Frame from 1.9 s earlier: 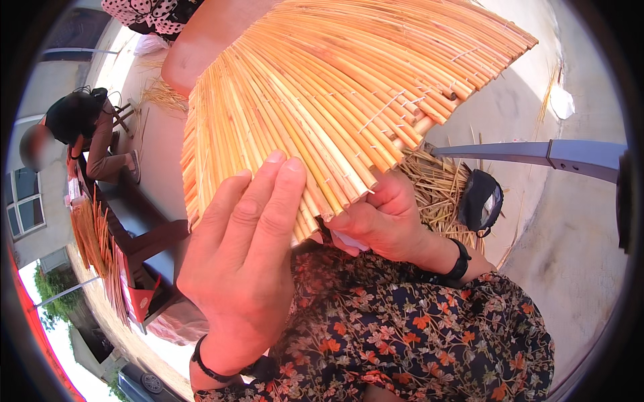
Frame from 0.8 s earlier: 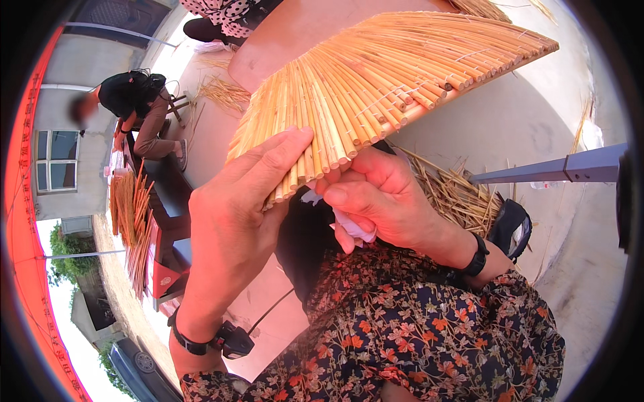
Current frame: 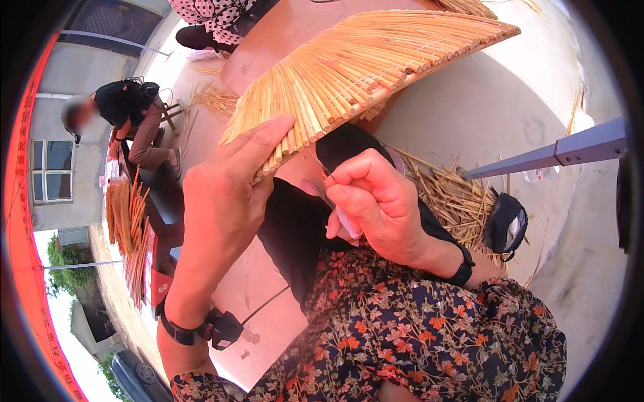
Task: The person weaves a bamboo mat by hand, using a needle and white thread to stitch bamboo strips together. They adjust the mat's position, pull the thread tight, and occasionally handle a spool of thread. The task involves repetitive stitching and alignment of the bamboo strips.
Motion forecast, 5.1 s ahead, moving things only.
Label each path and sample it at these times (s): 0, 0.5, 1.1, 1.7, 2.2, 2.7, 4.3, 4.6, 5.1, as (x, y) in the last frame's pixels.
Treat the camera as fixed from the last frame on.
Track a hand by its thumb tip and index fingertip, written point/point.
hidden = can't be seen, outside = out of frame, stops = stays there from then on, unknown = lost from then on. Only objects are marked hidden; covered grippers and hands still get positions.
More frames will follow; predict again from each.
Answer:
bamboo strip mat: (337, 68) (303, 32) (301, 28) (300, 23) (297, 26) (345, 55) (343, 118) (344, 119) (337, 96)
needle with white thread: (326, 172) (294, 96) (275, 81) (273, 77) (270, 80) hidden hidden hidden (346, 180)
left hand: (267, 167)/(286, 119) (234, 116)/(241, 68) unknown
right hand: (335, 192)/(330, 189) (307, 115)/(282, 91) (289, 96)/(267, 76) (290, 93)/(267, 74) (285, 97)/(267, 85) (321, 154)/(303, 150) (366, 215)/(364, 231) (371, 217)/(363, 227) (365, 196)/(344, 187)

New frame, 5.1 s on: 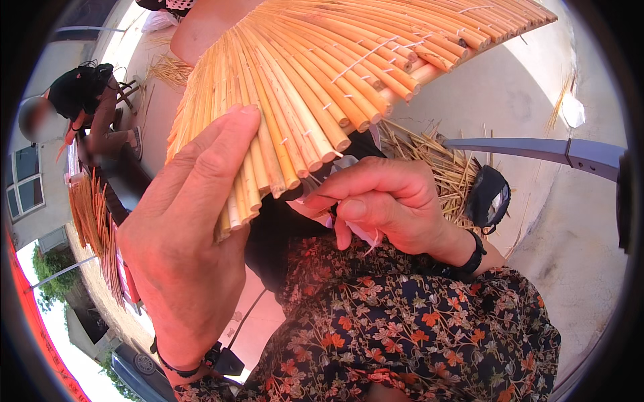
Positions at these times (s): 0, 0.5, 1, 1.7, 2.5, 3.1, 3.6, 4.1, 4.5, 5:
bamboo strip mat: (302, 60) outside outside outside outside outside (334, 50) (331, 65) (330, 62) (336, 63)
needle with white thread: (317, 183) (241, 102) (242, 93) (241, 104) (244, 117) (246, 126) hidden hidden hidden hidden
left hand: (228, 191)/(246, 109) (180, 139)/(189, 57) (181, 141)/(187, 51) (180, 144)/(190, 47) (178, 141)/(191, 47) (192, 160)/(204, 67) (255, 197)/(285, 120) (278, 200)/(299, 133) (276, 196)/(293, 127) (289, 191)/(312, 126)
right hand: (344, 205)/(314, 193) (275, 123)/(224, 103) (273, 115)/(222, 97) (279, 123)/(222, 108) unknown

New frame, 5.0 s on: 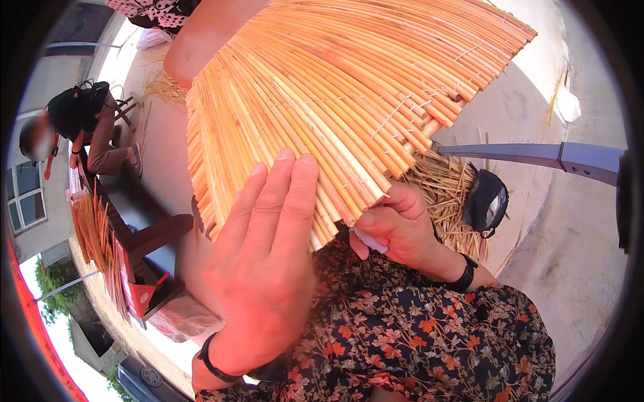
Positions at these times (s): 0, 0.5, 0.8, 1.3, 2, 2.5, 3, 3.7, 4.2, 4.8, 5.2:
bamboo strip mat: (322, 90) (325, 89) (329, 90) (331, 88) (334, 89) (337, 89) (325, 97) (321, 104) (267, 51) (275, 58) (281, 48)
left hand: (284, 216)/(300, 156) (288, 216)/(308, 154) (293, 215)/(314, 156) (291, 214)/(313, 155) (312, 215)/(317, 163) (294, 214)/(320, 155) (282, 227)/(300, 168) (275, 234)/(295, 177) (246, 172)/(254, 121) (294, 166)/(286, 122) (111, 354)/(175, 348)
right hand: (359, 212)/(348, 212) (373, 213)/(358, 210) (375, 211)/(363, 209) (368, 215)/(357, 213) (371, 208)/(358, 211) (362, 209)/(352, 209) (344, 223)/(337, 225) (341, 230)/(328, 233) (299, 170)/(286, 165) (341, 102)/(332, 109) (321, 98)/(316, 110)

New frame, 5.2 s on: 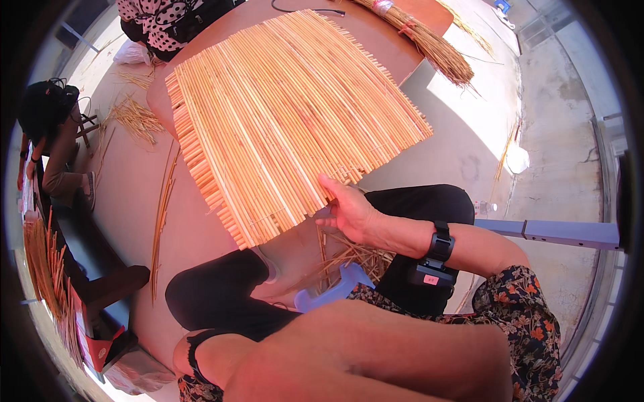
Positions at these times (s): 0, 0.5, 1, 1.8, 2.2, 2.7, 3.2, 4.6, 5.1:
bamboo strip mat: (287, 116) (291, 116) (295, 100) (293, 116) (287, 112) (312, 95) (319, 91) (391, 229) (458, 196)
left hand: outside outside/(421, 373) (276, 128)/(314, 131) (144, 372)/(162, 250) (103, 289)/(224, 160) (291, 211)/(272, 159) (274, 210)/(285, 157) (356, 369)/(367, 372) (356, 319)/(403, 267)
right hand: (322, 177)/(311, 186) (308, 190)/(298, 203) (307, 186)/(302, 204) (311, 185)/(299, 204) (327, 169)/(312, 184) (333, 160)/(311, 164) (356, 143)/(325, 167) (451, 263)/(412, 267) (481, 246)/(426, 244)

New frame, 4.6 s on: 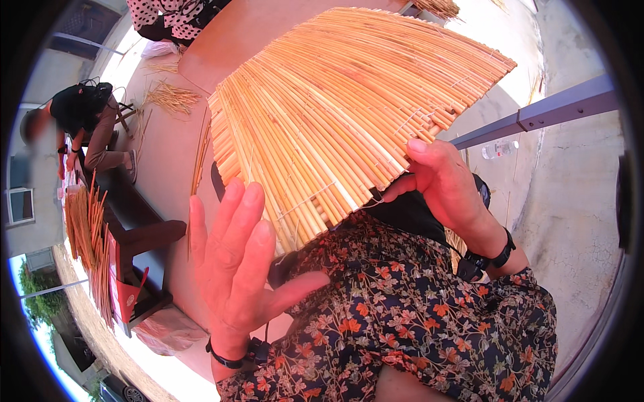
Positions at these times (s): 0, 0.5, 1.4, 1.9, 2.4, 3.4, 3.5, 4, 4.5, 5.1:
bamboo strip mat: (337, 100) (350, 35) outside outside outside outside (343, 16) (338, 60) (333, 65) (332, 67)
needle with white thread: hidden hidden (269, 25) (295, 44) outside (296, 72) (335, 122) hidden hidden hidden
left hand: (316, 263)/(276, 205) (274, 149)/(299, 87) (212, 70)/(237, 13) (213, 60)/(231, 12) (190, 38)/(202, 10) (237, 106)/(252, 41) (265, 143)/(290, 72) (312, 174)/(324, 126) (316, 184)/(331, 129) (304, 192)/(326, 131)
right hand: (413, 137)/(378, 150) (408, 83)/(360, 99) (284, 31)/(273, 44) (304, 48)/(304, 50) outside/(265, 17) (324, 78)/(300, 76) (348, 122)/(328, 118) (371, 186)/(361, 183) (368, 181)/(366, 186) (371, 186)/(366, 189)

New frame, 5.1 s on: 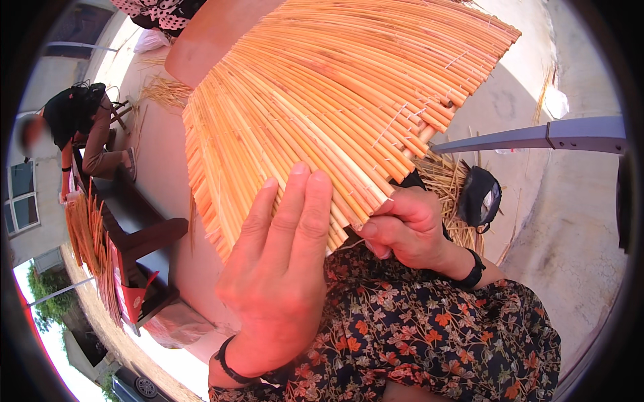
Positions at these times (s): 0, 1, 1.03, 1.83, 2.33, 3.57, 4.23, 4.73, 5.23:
bamboo strip mat: (322, 95) (314, 96) (315, 97) (301, 99) (291, 102) (277, 120) (278, 125) stops
needle with white thread: hidden hidden hidden hidden hidden (307, 157) (323, 197) (322, 198) (316, 201)
left hand: (294, 230)/(314, 175) (311, 219)/(316, 175) (312, 219)/(318, 176) (301, 206)/(308, 173) (300, 208)/(303, 176) (297, 212)/(304, 177) unknown
right hand: (361, 224)/(356, 227) (374, 190)/(345, 189) (373, 189)/(344, 189) (382, 209)/(382, 177) (323, 195)/(328, 183) (311, 165)/(319, 167) (341, 197)/(348, 186) stops

